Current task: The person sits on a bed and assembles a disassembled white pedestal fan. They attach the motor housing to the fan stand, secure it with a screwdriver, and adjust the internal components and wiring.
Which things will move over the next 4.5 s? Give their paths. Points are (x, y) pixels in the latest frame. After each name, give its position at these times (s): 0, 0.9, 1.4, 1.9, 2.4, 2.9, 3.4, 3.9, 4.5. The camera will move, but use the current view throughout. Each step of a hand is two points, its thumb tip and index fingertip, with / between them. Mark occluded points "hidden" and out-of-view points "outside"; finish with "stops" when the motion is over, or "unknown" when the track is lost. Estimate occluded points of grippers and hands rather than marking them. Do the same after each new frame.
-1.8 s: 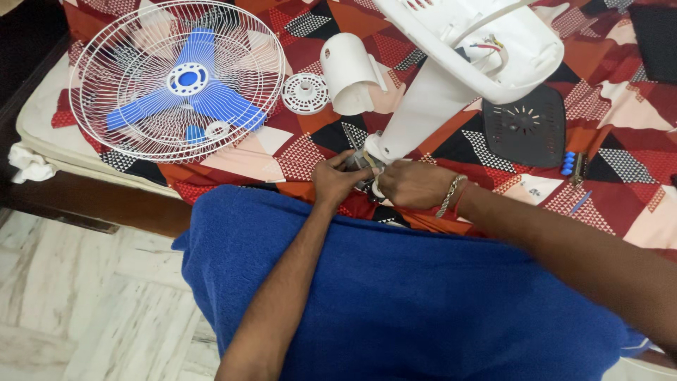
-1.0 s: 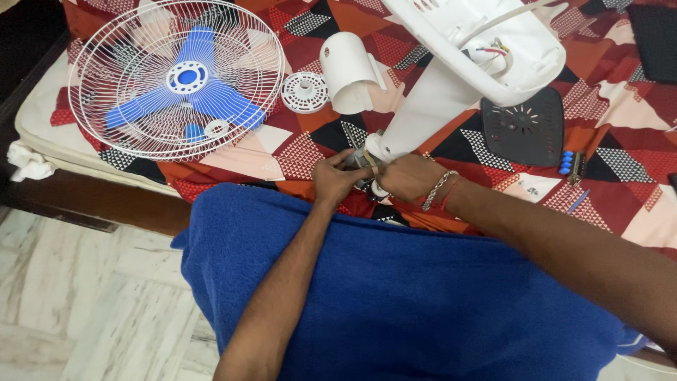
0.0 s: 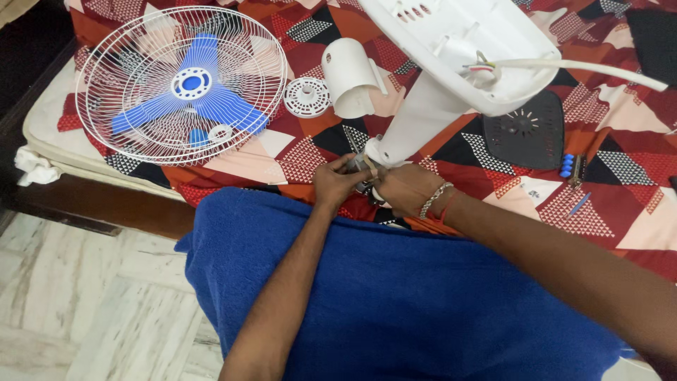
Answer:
white fan stand with motor: (432, 104) (446, 104) (441, 95) (441, 96) (442, 94) (441, 96) (444, 93) (439, 93) (441, 105)
right hand: (396, 201)/(388, 181) (381, 188)/(386, 179) (396, 200)/(380, 176) (398, 192)/(393, 186) (397, 190)/(396, 184) (401, 190)/(394, 182) (390, 188)/(394, 184) (392, 188)/(386, 182) (378, 191)/(385, 183)

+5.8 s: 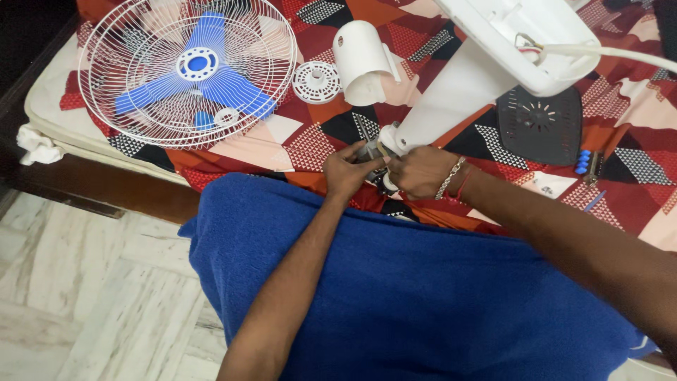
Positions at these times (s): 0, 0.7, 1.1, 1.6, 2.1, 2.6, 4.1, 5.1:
white fan stand with motor: (465, 83) (461, 78) (471, 84) (462, 82) (469, 78) (501, 85) (509, 94) (493, 124)
thin blue screwdriver: hidden (414, 154) (522, 173) (575, 214) stops
left hand: (386, 158)/(371, 141) (386, 159)/(371, 144) (396, 178)/(382, 148) (394, 176)/(382, 146) (397, 175)/(380, 145) (408, 186)/(370, 142) (385, 173)/(366, 142) (354, 190)/(327, 126)
right hand: (405, 184)/(402, 170) (399, 187)/(400, 175) (526, 175)/(524, 168) (579, 206)/(589, 201) (473, 139)/(507, 111) (454, 113)/(473, 121) (471, 105)/(448, 108) (495, 109)/(472, 114)

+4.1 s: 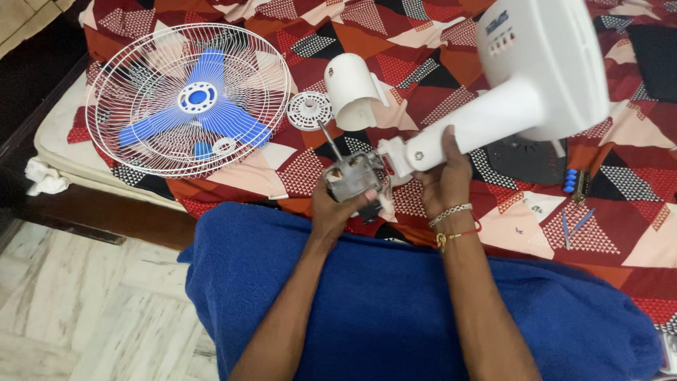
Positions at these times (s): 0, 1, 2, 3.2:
white fan stand with motor: (487, 116) (473, 146) (483, 158) (465, 158)
left hand: (373, 196)/(355, 166) (343, 213)/(314, 153) (349, 185)/(347, 150) (310, 203)/(341, 158)
right hand: (451, 128)/(431, 131) (475, 131)/(455, 136) (493, 147)/(479, 151) (548, 227)/(518, 192)

